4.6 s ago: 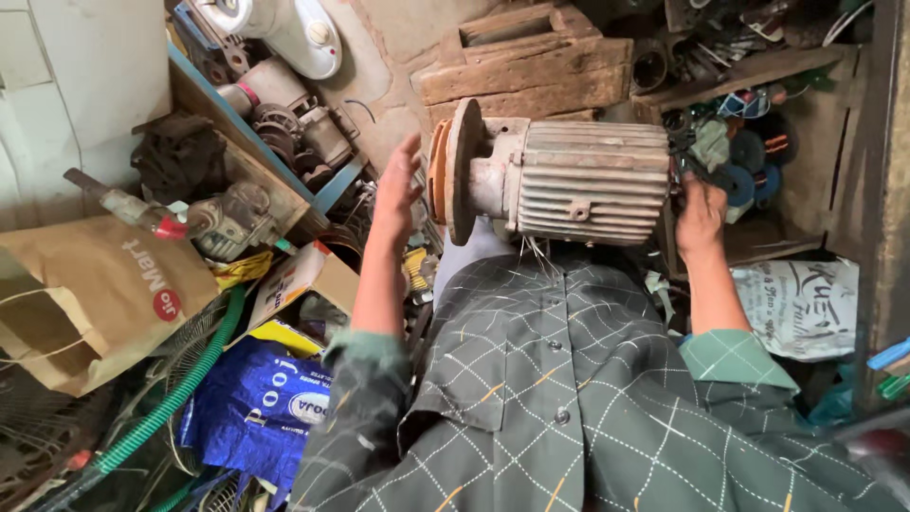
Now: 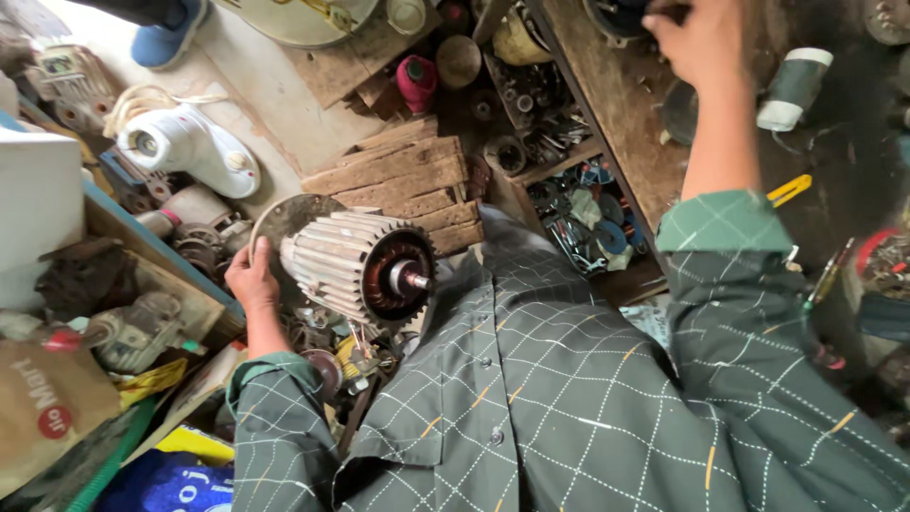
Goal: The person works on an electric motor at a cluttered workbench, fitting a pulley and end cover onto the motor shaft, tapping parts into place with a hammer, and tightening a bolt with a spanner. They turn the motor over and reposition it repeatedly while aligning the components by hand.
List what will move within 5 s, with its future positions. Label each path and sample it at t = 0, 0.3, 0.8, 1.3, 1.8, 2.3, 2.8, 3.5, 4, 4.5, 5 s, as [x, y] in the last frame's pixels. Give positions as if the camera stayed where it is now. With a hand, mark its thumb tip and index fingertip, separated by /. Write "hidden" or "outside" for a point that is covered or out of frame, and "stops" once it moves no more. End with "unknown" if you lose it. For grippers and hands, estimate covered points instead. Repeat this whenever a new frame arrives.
ribbed grey electric motor: [353, 265] [352, 261] [348, 261] [354, 255] [365, 250] [375, 255] [416, 238] [436, 227] [435, 227] [440, 225] [367, 248]
round motor end cover with black inside: [620, 14] [619, 14] [618, 14] [617, 13] hidden hidden hidden hidden hidden hidden [349, 269]
left hand: [261, 227]/[261, 229] [261, 226]/[262, 226] [258, 225]/[258, 227] [262, 223]/[261, 226] [267, 231]/[261, 231] [280, 239]/[271, 240] [327, 241]/[298, 244] [369, 237]/[327, 243] [370, 244]/[329, 241] [332, 274]/[315, 255] [284, 297]/[334, 230]

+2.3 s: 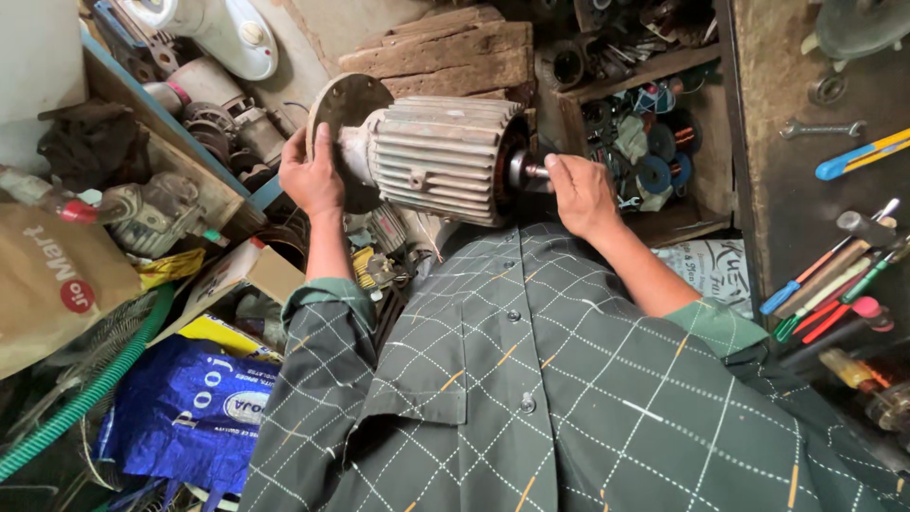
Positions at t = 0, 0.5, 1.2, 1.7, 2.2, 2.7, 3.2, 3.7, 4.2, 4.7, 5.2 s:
ribbed grey electric motor: [429, 158] [474, 145] [498, 135] [499, 134] [507, 132] [440, 141] stops
round motor end cover with black inside: hidden hidden hidden hidden hidden [440, 160] [357, 373] [369, 368] [227, 333] [211, 348] [238, 358]
dark dirty rag: [94, 144] [94, 144] [94, 144] [94, 144] [94, 144] [94, 144] [94, 144] [97, 137] [236, 215] [266, 331] [263, 345]
left hand: [323, 126]/[310, 126] [379, 135]/[344, 134] [426, 136]/[379, 136] [429, 144]/[382, 135] [386, 172]/[367, 149] [346, 188]/[410, 114] [319, 376]/[320, 330] [341, 378]/[342, 336] [269, 369]/[172, 307] [162, 410]/[150, 308] [203, 416]/[191, 324]
right hand: [552, 159]/[556, 181] [591, 132]/[590, 151] [590, 101]/[583, 103] [625, 99]/[638, 68] unknown

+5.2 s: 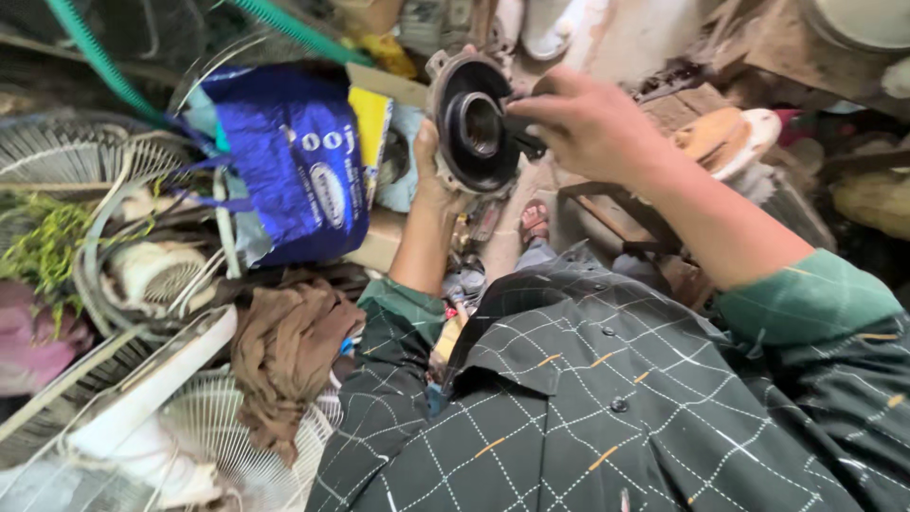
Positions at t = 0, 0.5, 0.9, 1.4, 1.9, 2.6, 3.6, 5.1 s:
ribbed grey electric motor: [746, 178] [746, 178] [746, 178] [746, 178] [746, 178] [746, 178] [746, 178] [670, 200]
round motor end cover with black inside: [476, 124] [445, 130] [476, 86] [502, 66] [432, 196] [408, 162] [436, 204] [747, 300]
dark dirty rag: [526, 131] [508, 93] [539, 163] [550, 170] [634, 131] [423, 90] hidden hidden
left hand: [421, 120]/[472, 70] [388, 137]/[433, 56] [535, 133]/[423, 20] [445, 111]/[474, 31] [392, 217]/[419, 171] [341, 201]/[393, 120] [381, 228]/[427, 185] [630, 143]/[649, 103]
right hand: [531, 126]/[506, 98] [507, 111]/[479, 103] [526, 122]/[527, 92] [589, 66]/[542, 64] [696, 58]/[687, 50] [431, 101]/[418, 78] outside [746, 326]/[746, 292]

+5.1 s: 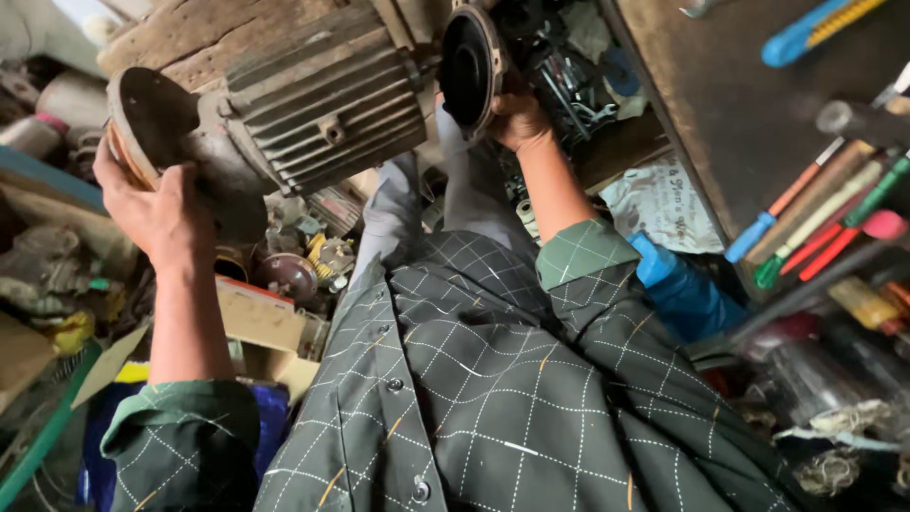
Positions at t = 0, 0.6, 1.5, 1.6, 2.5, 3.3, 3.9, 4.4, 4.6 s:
ribbed grey electric motor: [291, 117] [296, 118] [300, 121] [300, 119] [308, 106] [312, 115] [258, 133] [227, 145] [210, 151]
round motor end cover with black inside: [471, 71] [436, 68] [433, 73] [430, 73] [432, 51] [437, 75] [386, 111] [334, 146] [325, 154]
left hand: [181, 171]/[119, 122] [186, 182]/[122, 133] [184, 181]/[124, 132] [185, 182]/[124, 133] [199, 181]/[125, 139] [202, 157]/[137, 108] [155, 165]/[125, 103] [117, 165]/[112, 107] [109, 165]/[109, 109]
right hand: [496, 105]/[465, 54] [457, 126]/[439, 22] [451, 142]/[433, 24] [453, 140]/[429, 27] [464, 29]/[413, 5] [445, 20]/[419, 8] [383, 69]/[381, 35] [375, 45]/[342, 18] [331, 44]/[286, 50]

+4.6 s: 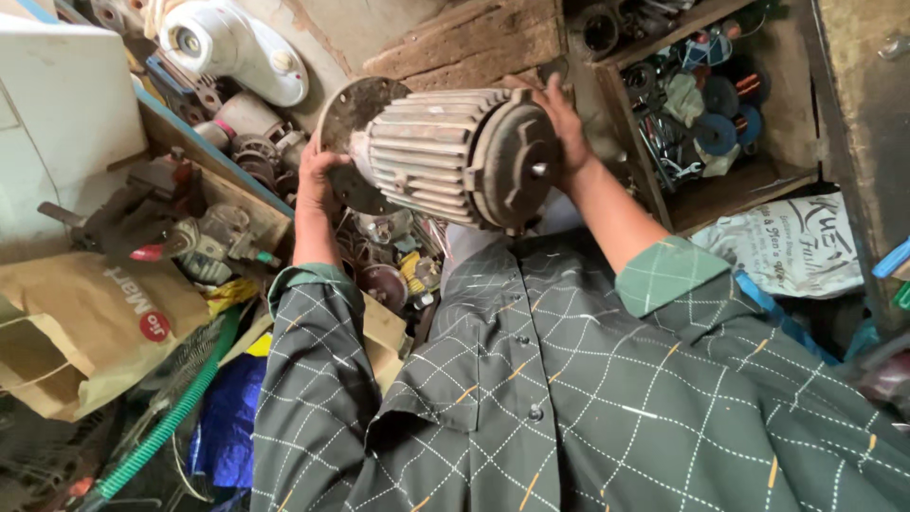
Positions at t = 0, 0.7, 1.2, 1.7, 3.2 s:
ribbed grey electric motor: [431, 149] [429, 160] [447, 168] [486, 144] [453, 141]
round motor end cover with black inside: [518, 161] [520, 180] [539, 191] [579, 171] [520, 169]
left hand: [342, 155]/[346, 115] [349, 151]/[348, 123] [339, 126]/[357, 130] [390, 90]/[415, 99] [465, 166]/[442, 106]
right hand: [559, 75]/[505, 80] [532, 105]/[475, 109] [569, 112]/[521, 103] [621, 95]/[567, 78] [513, 227]/[531, 111]

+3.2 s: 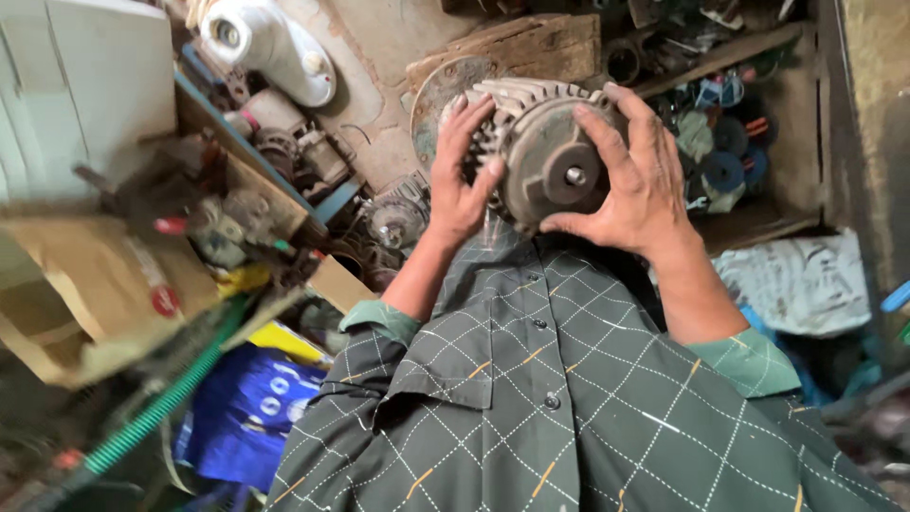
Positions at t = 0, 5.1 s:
ribbed grey electric motor: [498, 135] [532, 156]
round motor end cover with black inside: [562, 166] [547, 149]
left hand: [505, 161]/[488, 103] [505, 134]/[491, 133]
right hand: [546, 226]/[582, 109] [638, 236]/[647, 205]

